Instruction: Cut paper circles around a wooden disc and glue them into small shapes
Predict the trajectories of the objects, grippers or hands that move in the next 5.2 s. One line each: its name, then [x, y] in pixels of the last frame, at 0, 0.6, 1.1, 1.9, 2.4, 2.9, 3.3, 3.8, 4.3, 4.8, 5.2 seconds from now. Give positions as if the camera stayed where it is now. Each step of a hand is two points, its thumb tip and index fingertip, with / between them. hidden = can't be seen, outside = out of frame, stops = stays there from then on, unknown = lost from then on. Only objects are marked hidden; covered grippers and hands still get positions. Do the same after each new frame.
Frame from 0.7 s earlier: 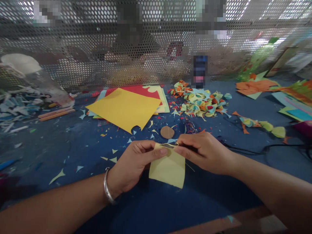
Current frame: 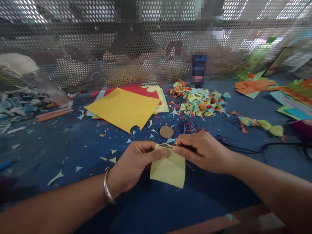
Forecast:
pale yellow paper square: [168, 167] [169, 170] [170, 173] [169, 175] [168, 180] [126, 179] [100, 178] stops
small dark scissors: [175, 147] [174, 148] [174, 150] [176, 150] [175, 149] [182, 142] [180, 148] [174, 166] [174, 179] stops
thin pale yellow paper strip: hidden [166, 145] [166, 145] [166, 145] [166, 145] [155, 141] [148, 138] [140, 135] [166, 140] [166, 141] [171, 148]
left hand: [169, 151]/[165, 157] [171, 153]/[166, 161] [172, 155]/[168, 161] [173, 157]/[168, 161] [177, 160]/[170, 164] unknown
right hand: [174, 149]/[183, 155] [173, 150]/[183, 156] [173, 152]/[185, 158] [173, 152]/[185, 158] [174, 151]/[185, 157] [176, 148]/[181, 147] [174, 154]/[180, 151] [170, 175]/[179, 169] [173, 168]/[170, 161] [173, 161]/[170, 163] [173, 150]/[173, 152]

